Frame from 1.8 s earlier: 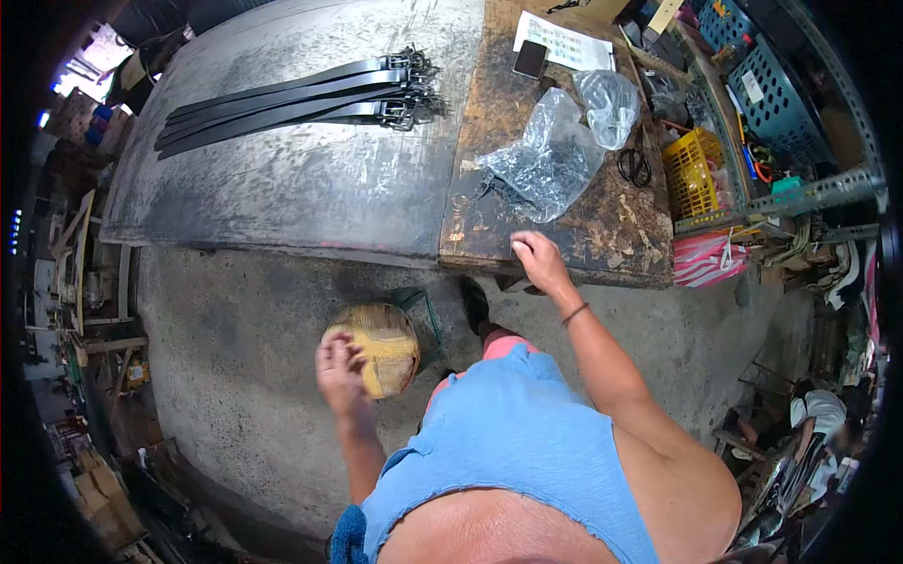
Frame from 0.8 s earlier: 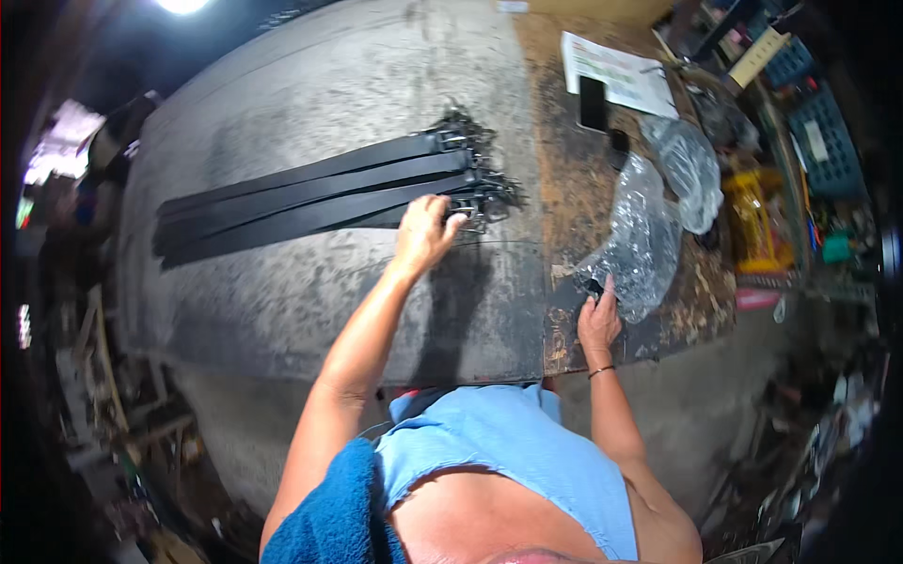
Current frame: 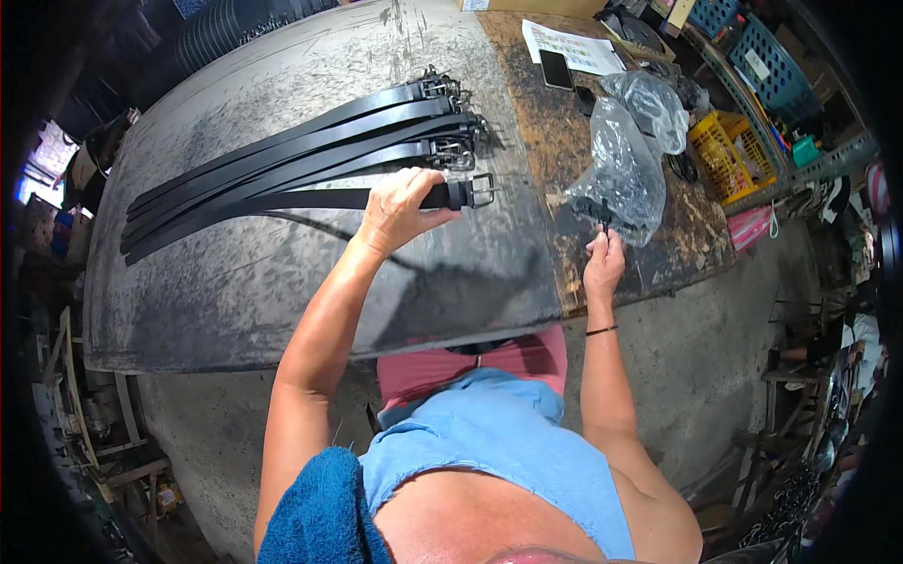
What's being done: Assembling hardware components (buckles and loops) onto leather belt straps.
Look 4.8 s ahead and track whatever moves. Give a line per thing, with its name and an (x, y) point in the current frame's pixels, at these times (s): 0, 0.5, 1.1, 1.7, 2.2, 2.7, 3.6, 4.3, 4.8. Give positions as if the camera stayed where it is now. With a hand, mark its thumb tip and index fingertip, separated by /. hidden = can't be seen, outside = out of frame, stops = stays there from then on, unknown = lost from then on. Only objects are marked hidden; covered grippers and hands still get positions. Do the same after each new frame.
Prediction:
black leather belt with metal buckle: (303, 199) (317, 302) (323, 298) (328, 331) (345, 283) (299, 305) (327, 305) (301, 332) (275, 325)
small black plastic hanger tab: (605, 226) (545, 242) (551, 268) (588, 236) (594, 119) (626, 141) (670, 177) hidden hidden
left hand: (454, 215)/(439, 183) (480, 305)/(466, 268) (487, 294)/(474, 296) (443, 337)/(430, 281) (351, 260)/(326, 237) (538, 412)/(538, 388) (525, 372)/(530, 331) (484, 326)/(474, 287) (382, 317)/(360, 282)
right hand: (600, 236)/(602, 229) (522, 254)/(516, 262) (527, 274)/(526, 277) (566, 242)/(563, 251) (570, 120)/(553, 132) (592, 161)/(580, 173) (655, 180)/(630, 192) (647, 222)/(639, 232) (486, 224)/(484, 226)

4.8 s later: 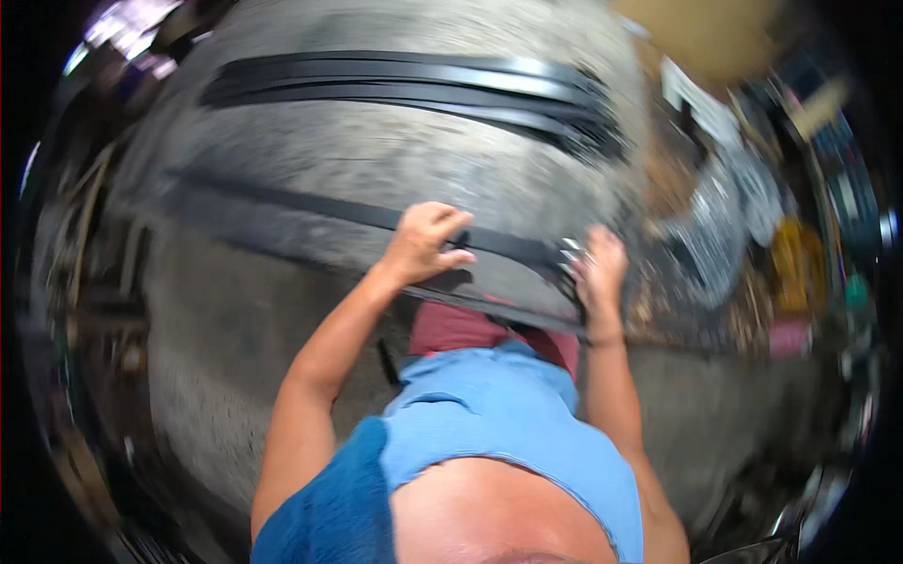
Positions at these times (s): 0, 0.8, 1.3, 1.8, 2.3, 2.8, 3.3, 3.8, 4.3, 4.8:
black leather belt with metal buckle: (378, 217) (488, 212) (497, 213) (507, 222) (644, 257) (602, 258) (637, 276) (662, 274) (670, 260) (630, 231)
small black plastic hanger tab: hidden (642, 271) (647, 272) (632, 267) (590, 268) (581, 271) (590, 268) (600, 264) (610, 260) (590, 285)
left hand: (472, 266)/(468, 223) (546, 275)/(546, 249) (546, 287)/(551, 233) (566, 280)/(565, 254) (570, 257)/(578, 251) (566, 270)/(569, 270) (568, 285)/(569, 283) (569, 262)/(567, 260) (577, 267)/(572, 260) (574, 290)/(593, 273)
right hand: (600, 230)/(594, 232) (629, 268)/(621, 273) (634, 272)/(622, 274) (623, 284)/(621, 277) (589, 277)/(583, 268) (578, 260)/(570, 250) (575, 254)/(570, 267) (632, 268)/(625, 275) (618, 256)/(618, 261) (577, 297)/(590, 297)

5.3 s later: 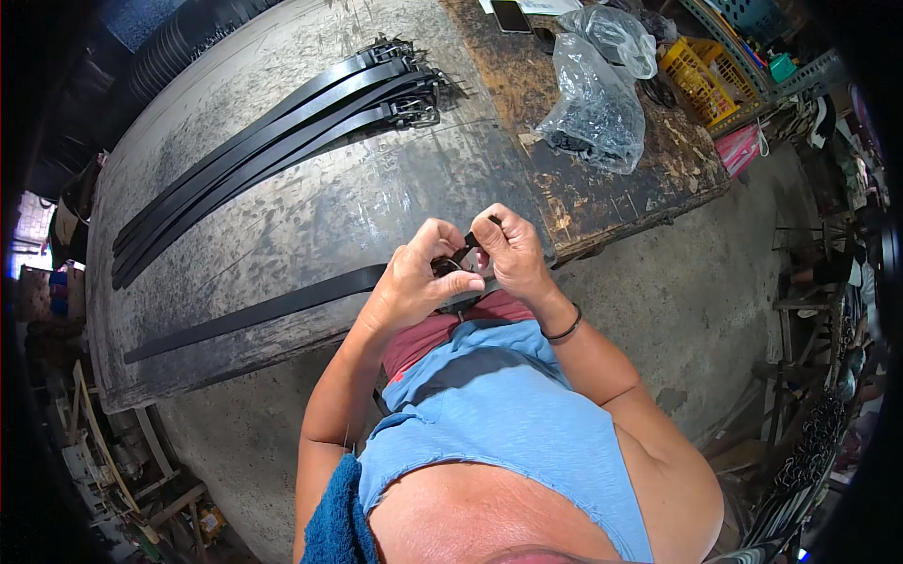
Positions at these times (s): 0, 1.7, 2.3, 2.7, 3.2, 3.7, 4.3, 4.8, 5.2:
black leather belt with metal buckle: (293, 302) (282, 295) (268, 297) stops
black leather belt with metal buckle: hidden hidden hidden hidden hidden (249, 183) (241, 190) (250, 207) (215, 267)
small black plastic hanger tab: (477, 235) (476, 212) stops
left hand: (485, 277)/(455, 265) (418, 252)/(396, 223) (400, 246)/(382, 226) (391, 218)/(378, 205) (414, 92)/(393, 85) (444, 87)/(416, 72) (303, 178)/(294, 161) (284, 204)/(291, 170) (232, 219)/(266, 179)
right hand: (480, 222)/(474, 238) (502, 192)/(507, 185) (578, 162)/(593, 150) (558, 165)/(572, 156) (578, 172)/(587, 156) (585, 164)/(597, 147) (589, 181)/(594, 178) (592, 195)/(596, 190) (583, 195)/(585, 192)

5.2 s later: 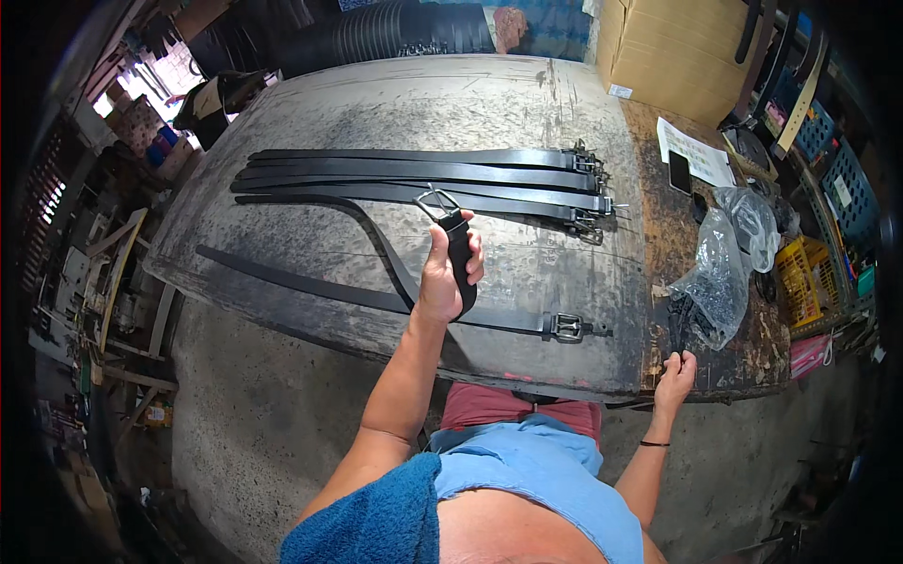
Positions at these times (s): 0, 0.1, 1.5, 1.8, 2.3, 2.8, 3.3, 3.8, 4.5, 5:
black leather belt with metal buckle: (384, 251) (377, 253) (373, 267) (400, 279) (404, 290) stops
small black plastic hanger tab: hidden hidden hidden (625, 298) (611, 318) (595, 339) (588, 327) (598, 342) (611, 363) (623, 361)
small black plastic hanger tab: hidden hidden hidden (644, 296) (571, 316) (626, 321) (606, 326) (622, 336) (644, 350) (657, 358)
left hand: (427, 226)/(468, 214) (414, 222)/(462, 212) (448, 239)/(486, 220) (520, 291)/(537, 274) (565, 355)/(574, 357) (589, 351)/(573, 348) (581, 335)/(581, 321) (601, 395)/(601, 365) (604, 382)/(584, 371) (613, 374)/(599, 366)
right hand: (676, 353)/(677, 352) (675, 354)/(679, 352) (670, 343)/(674, 335) (635, 318)/(631, 314) (583, 334)/(572, 323) (606, 332)/(611, 341) (593, 334)/(599, 342) (633, 337)/(621, 347) (623, 359)/(621, 366) (635, 359)/(632, 366)

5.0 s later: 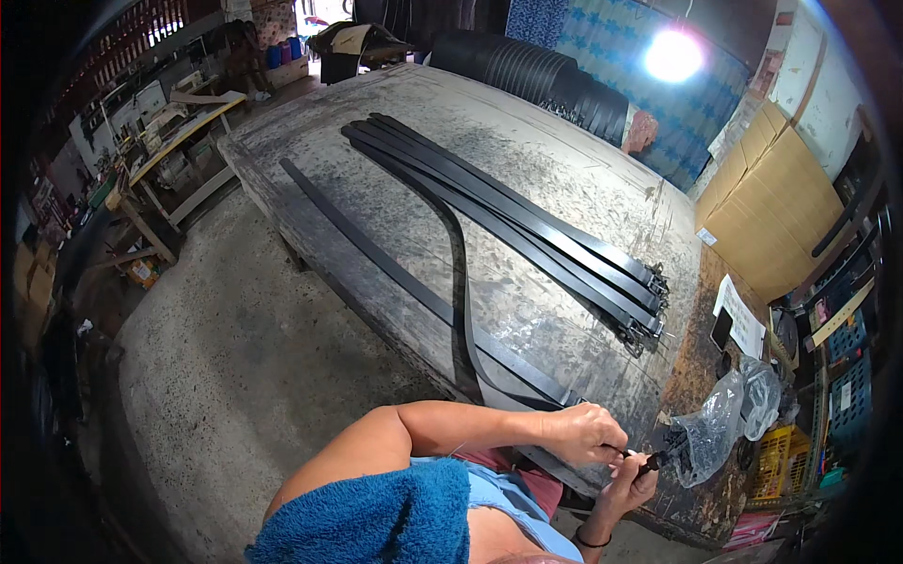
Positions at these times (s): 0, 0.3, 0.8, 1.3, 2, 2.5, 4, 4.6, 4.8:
black leather belt with metal buckle: (466, 310) (475, 311) (516, 344) (458, 293) (449, 304) (441, 274) stops
black leather belt with metal buckle: hidden hidden hidden hidden hidden hidden (518, 265) (425, 287) (425, 286)
small black plastic hanger tab: (626, 454) (692, 468) hidden hidden (612, 402) (620, 393) stops
small black plastic hanger tab: (650, 464) hidden hidden hidden (636, 392) hidden (635, 433) (578, 420) (583, 421)
left hand: (612, 461)/(604, 451) (600, 439)/(623, 413) (582, 424)/(601, 400) (497, 333)/(505, 309) (439, 294)/(444, 271) (408, 285)/(407, 247) (591, 337)/(594, 325) (563, 414)/(552, 411) (567, 410)/(554, 414)
right hand: (633, 457)/(626, 463) (713, 468)/(703, 470) (754, 516)/(749, 517) (695, 408)/(688, 413) (620, 395)/(619, 408) (576, 422)/(605, 410) (642, 450)/(641, 448) (564, 427)/(574, 411) (569, 431)/(588, 414)

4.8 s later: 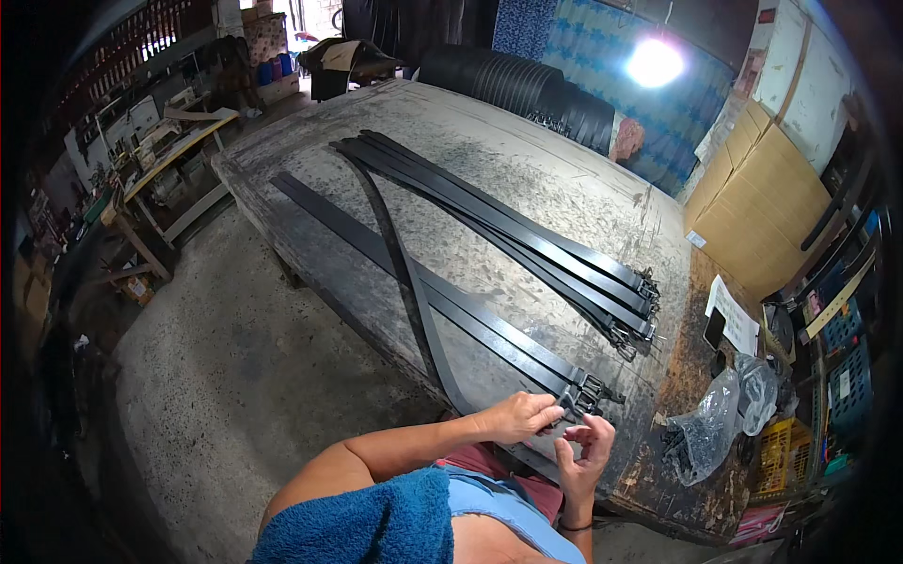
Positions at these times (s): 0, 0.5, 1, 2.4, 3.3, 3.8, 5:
black leather belt with metal buckle: (419, 299) (417, 296) (415, 304) (481, 340) (482, 335) (514, 371) (487, 302)
small black plastic hanger tab: (578, 425) (591, 428) hidden (618, 444) (648, 443) hidden (620, 390)
left hand: (561, 415)/(549, 419) (570, 431)/(574, 417) (579, 446)/(593, 425) (579, 453)/(586, 422) (597, 443)/(616, 400) (547, 412)/(575, 395) (446, 280)/(448, 267)
right hand: (564, 435)/(583, 418) (601, 425)/(600, 434) (594, 439)/(592, 439) (638, 440)/(629, 438) (632, 433)/(615, 438) (718, 485)/(710, 486) (622, 397)/(618, 409)

